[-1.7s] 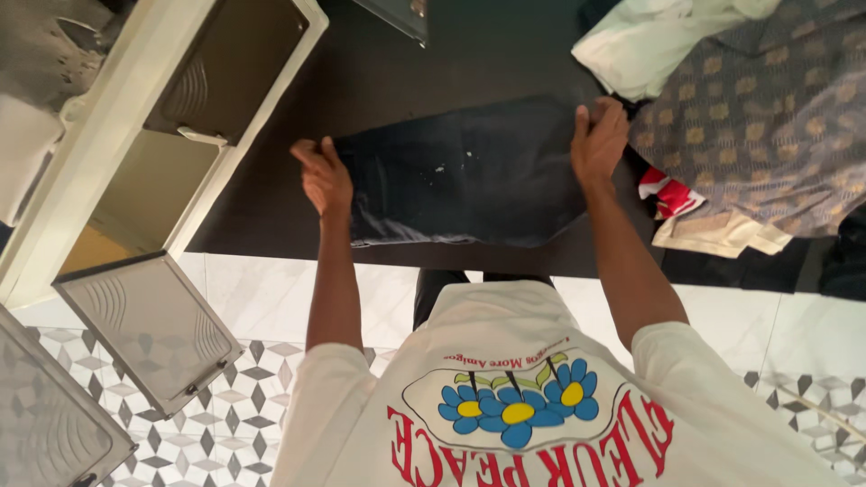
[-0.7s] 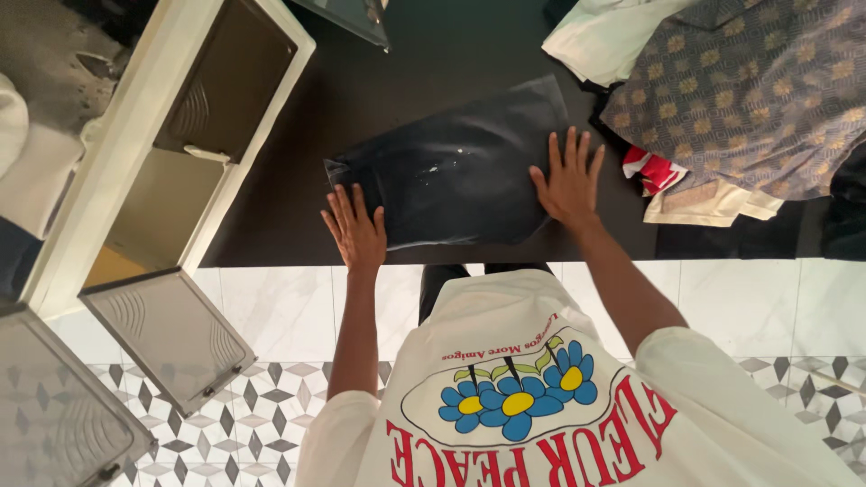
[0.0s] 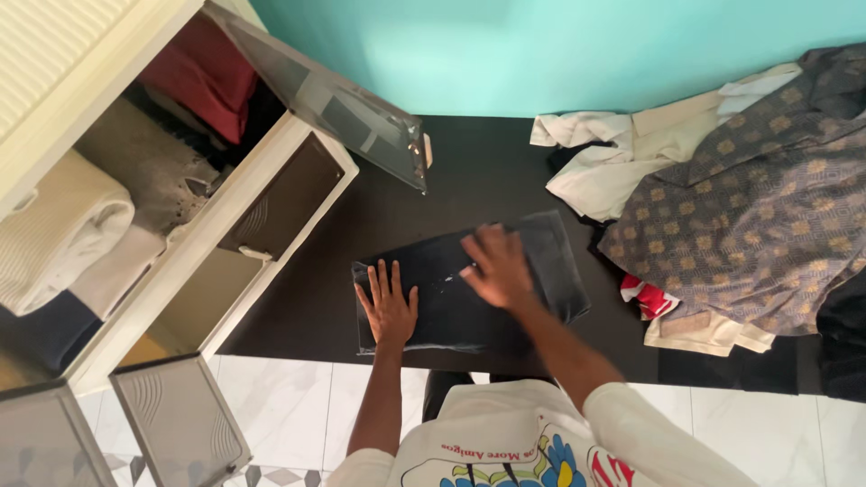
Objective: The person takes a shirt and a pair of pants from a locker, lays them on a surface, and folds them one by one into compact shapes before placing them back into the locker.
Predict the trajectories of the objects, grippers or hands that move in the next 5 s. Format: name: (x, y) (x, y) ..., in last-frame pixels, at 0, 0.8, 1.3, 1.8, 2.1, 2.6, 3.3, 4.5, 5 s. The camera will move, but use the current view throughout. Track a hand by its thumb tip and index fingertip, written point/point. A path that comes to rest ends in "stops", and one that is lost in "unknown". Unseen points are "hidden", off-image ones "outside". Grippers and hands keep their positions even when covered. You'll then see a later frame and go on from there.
dark navy shorts: (467, 291) (467, 275) (470, 284) (471, 280) (468, 279) (470, 277) (471, 281) (459, 272) (465, 273)
left hand: (414, 287)/(393, 262) (405, 276)/(384, 254) (374, 344)/(362, 350) (383, 325)/(373, 331) (386, 325)/(371, 326) (390, 327)/(366, 331) (379, 336)/(377, 320) (374, 296)/(346, 291) (387, 288)/(366, 270)
right hand: (464, 272)/(468, 239) (482, 268)/(486, 236) (522, 299)/(534, 269) (519, 334)/(534, 303) (414, 354)/(419, 317) (534, 324)/(541, 290) (581, 317)/(575, 305) (549, 282)/(565, 265) (558, 258)/(568, 247)

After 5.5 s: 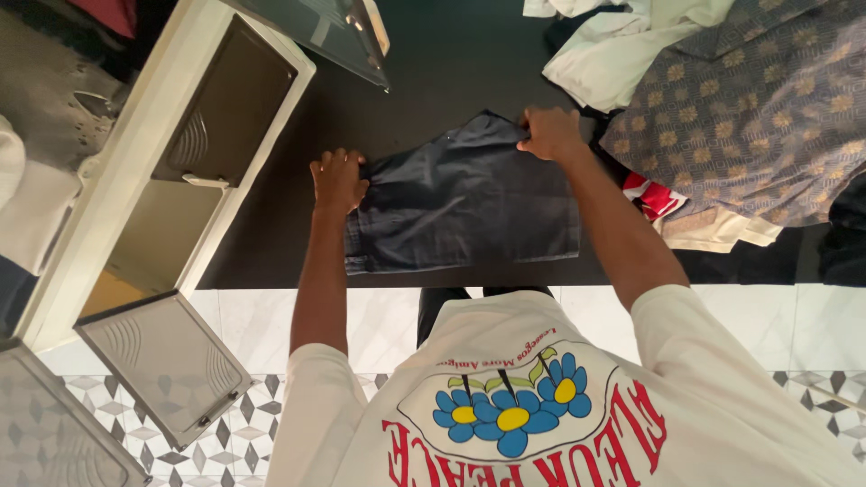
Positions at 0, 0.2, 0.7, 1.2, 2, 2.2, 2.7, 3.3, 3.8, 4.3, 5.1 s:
dark navy shorts: (460, 200) (460, 206) (456, 225) (454, 221) (449, 248) (442, 247) (443, 261) (446, 225) (452, 222) (453, 224) (441, 211)
left hand: (366, 185)/(361, 160) (363, 194)/(365, 177) (342, 205)/(348, 188) (341, 210)/(343, 190) (344, 264)/(350, 240) (344, 256)/(351, 236) (363, 291)/(366, 272) (381, 204)/(376, 184) (404, 209)/(378, 180) (423, 251)/(418, 216) (445, 226)/(441, 213)
right hand: (520, 146)/(526, 120) (531, 158)/(531, 146) (558, 171)/(557, 154) (567, 178)/(564, 160) (546, 258)/(533, 235) (527, 252)/(510, 236) (527, 279)/(513, 263) (504, 259)/(513, 235) (431, 248)/(435, 210) (508, 283)/(512, 254) (501, 223)/(511, 212)

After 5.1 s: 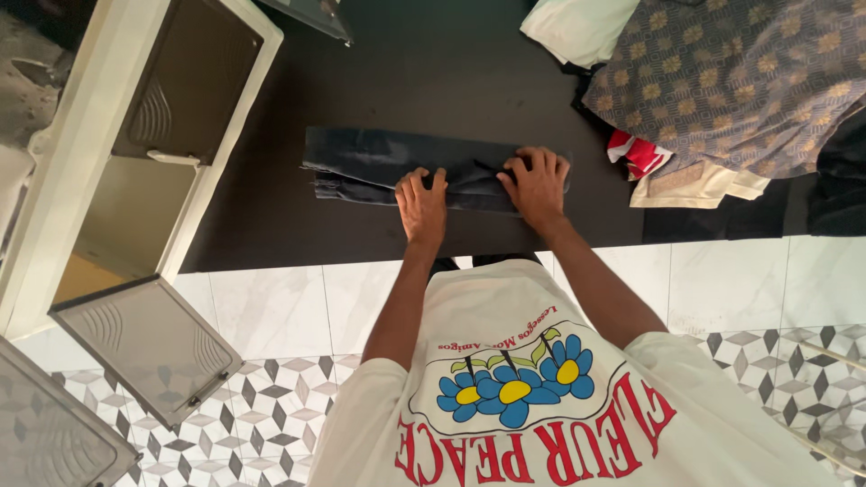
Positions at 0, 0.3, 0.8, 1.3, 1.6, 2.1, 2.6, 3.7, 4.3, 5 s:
dark navy shorts: (440, 168) (437, 150) (442, 138) (437, 144) (441, 131) (437, 118) (435, 119) (438, 161) (441, 170) (426, 154)
left hand: (443, 184)/(440, 170) (435, 168)/(445, 151) (427, 245)/(443, 203) (430, 265)/(447, 238) (440, 223)/(437, 212) (430, 171)/(415, 177) (458, 205)/(443, 173) (421, 131)/(408, 132) (454, 177)/(446, 140) (400, 165)/(401, 157)
right hand: (501, 178)/(511, 166) (508, 199)/(516, 186) (483, 277)/(476, 238) (492, 261)/(478, 244) (479, 212)/(486, 198) (471, 165)/(491, 169) (449, 220)/(456, 166) (458, 260)/(455, 213) (467, 262)/(453, 231) (429, 140)/(427, 127)

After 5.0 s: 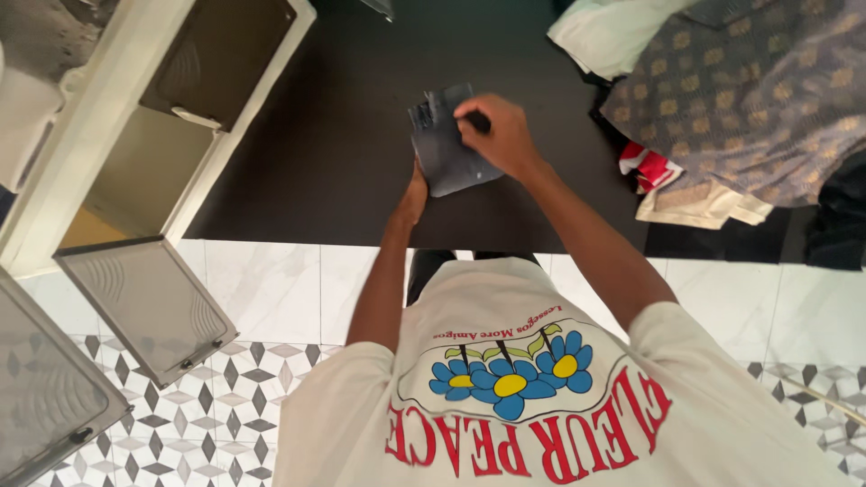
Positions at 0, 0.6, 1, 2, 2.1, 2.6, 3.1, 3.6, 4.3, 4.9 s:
dark navy shorts: (453, 142) (457, 136) (457, 141) (454, 226) (454, 225) (458, 228) (455, 214) (457, 219) (472, 209) (469, 219)
left hand: (425, 153)/(425, 148) (439, 132)/(426, 144) (435, 139)/(424, 152) (427, 199)/(412, 203) (424, 197)/(408, 200) (458, 217)/(451, 191) (452, 208)/(444, 178) (443, 231)/(422, 200) (445, 221)/(431, 187) (459, 204)/(437, 201)
right hand: (461, 125)/(461, 111) (457, 82)/(469, 71) (473, 94)/(492, 92) (480, 191)/(484, 194) (482, 186)/(484, 189) (463, 223)/(469, 194) (462, 218)/(467, 180) (474, 226)/(482, 190) (508, 223)/(510, 191) (471, 223)/(474, 196)

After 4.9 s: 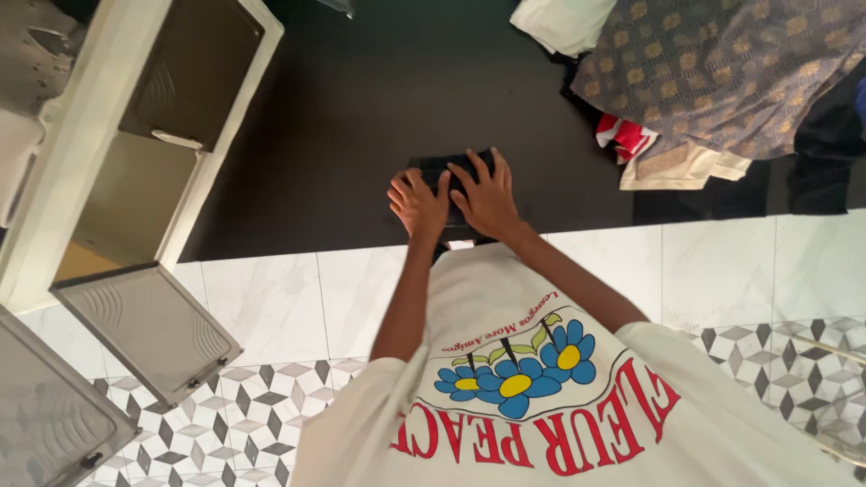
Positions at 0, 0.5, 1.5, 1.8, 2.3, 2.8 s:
dark navy shorts: (453, 189) (451, 186) (469, 188) (474, 192) (454, 206) (269, 105)
left hand: (442, 176)/(421, 177) (424, 167)/(415, 171) (445, 183)/(413, 184) (459, 188)/(437, 198) (423, 208)/(409, 185) (233, 121)/(180, 111)
right hand: (455, 193)/(456, 166) (470, 164)/(489, 135) (494, 183)/(521, 165) (492, 187)/(512, 177) (485, 191)/(484, 171) (345, 114)/(352, 78)

